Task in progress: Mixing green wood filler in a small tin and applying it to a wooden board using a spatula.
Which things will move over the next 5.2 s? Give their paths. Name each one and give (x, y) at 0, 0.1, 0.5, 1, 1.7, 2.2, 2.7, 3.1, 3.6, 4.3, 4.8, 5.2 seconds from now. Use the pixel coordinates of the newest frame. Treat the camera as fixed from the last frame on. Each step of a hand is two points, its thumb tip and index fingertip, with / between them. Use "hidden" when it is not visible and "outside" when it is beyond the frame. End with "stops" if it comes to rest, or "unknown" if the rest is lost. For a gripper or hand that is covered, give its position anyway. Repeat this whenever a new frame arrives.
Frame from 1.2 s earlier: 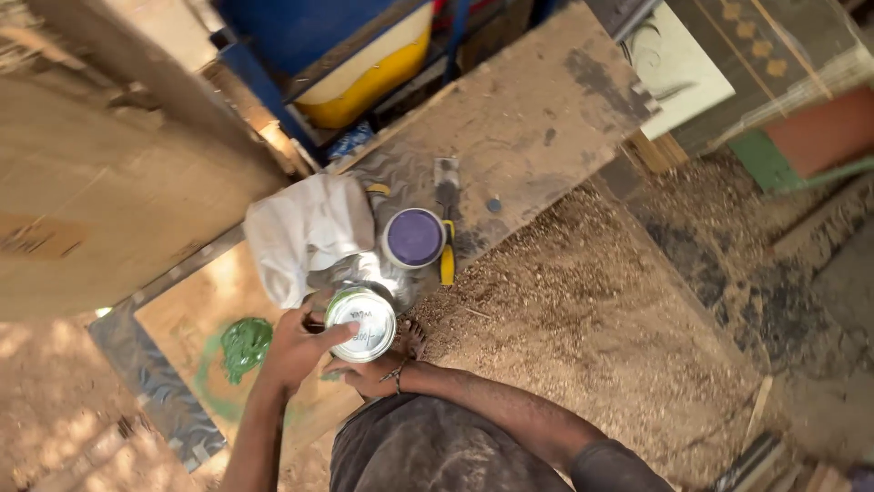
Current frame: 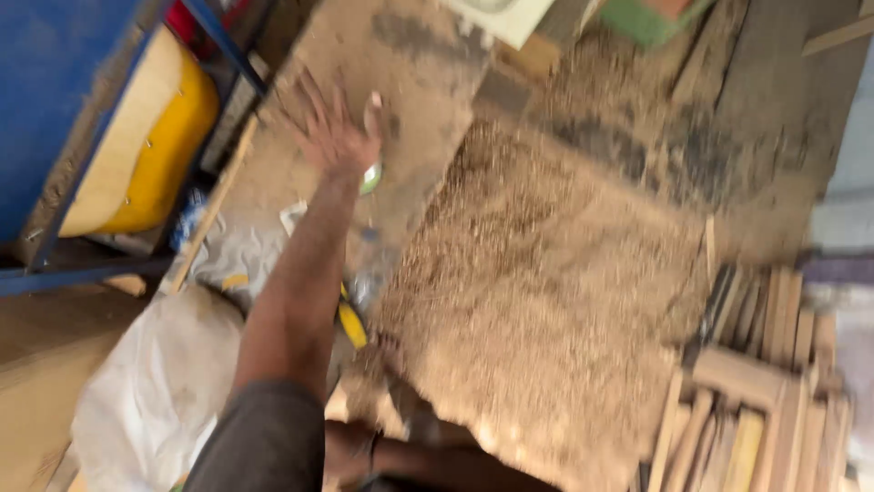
dark-handled spatula smeared with green filler: hidden hidden (266, 473) (272, 442) (144, 470) (210, 446) (153, 484) outside outside outside outside outside
left hand: (375, 96)/(334, 57) (370, 89)/(325, 51) (389, 290)/(375, 277) outside outside outside outside outside outside outside outside outside
right hand: (304, 456)/(297, 443) (306, 455)/(295, 445) (277, 453)/(264, 440) (262, 452)/(265, 433) (138, 460)/(132, 468) (206, 453)/(210, 438) (158, 489)/(143, 482) (210, 489)/(197, 485) outside outside outside/(176, 489) outside

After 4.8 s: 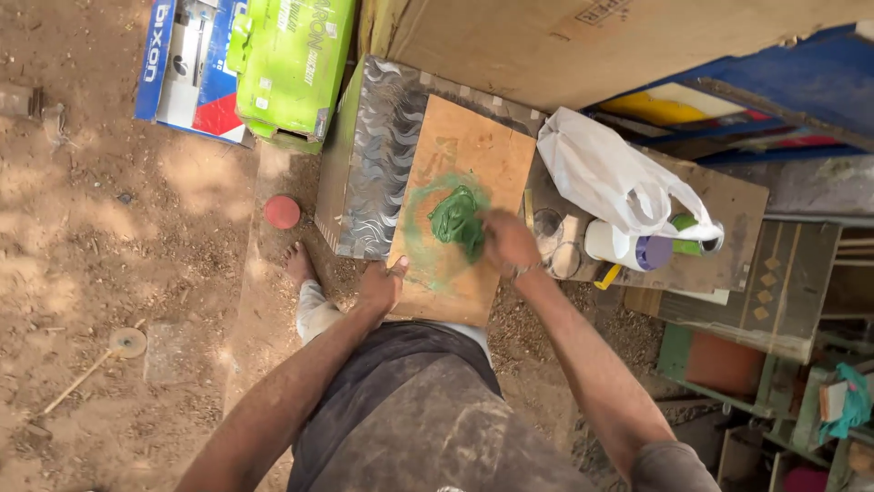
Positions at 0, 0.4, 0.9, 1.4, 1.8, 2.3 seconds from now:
dark-handled spatula smeared with green filler: (479, 224) (439, 224) (460, 266) (479, 195) (492, 246) (471, 204)
left hand: (405, 257)/(399, 259) (407, 255)/(403, 262) (408, 256)/(404, 262) (409, 258)/(407, 266) (414, 261)/(410, 265) (420, 259)/(419, 266)
right hand: (487, 225)/(474, 215) (458, 234)/(436, 213) (466, 271)/(468, 245) (494, 207)/(472, 189) (486, 249)/(487, 249) (477, 220)/(474, 201)

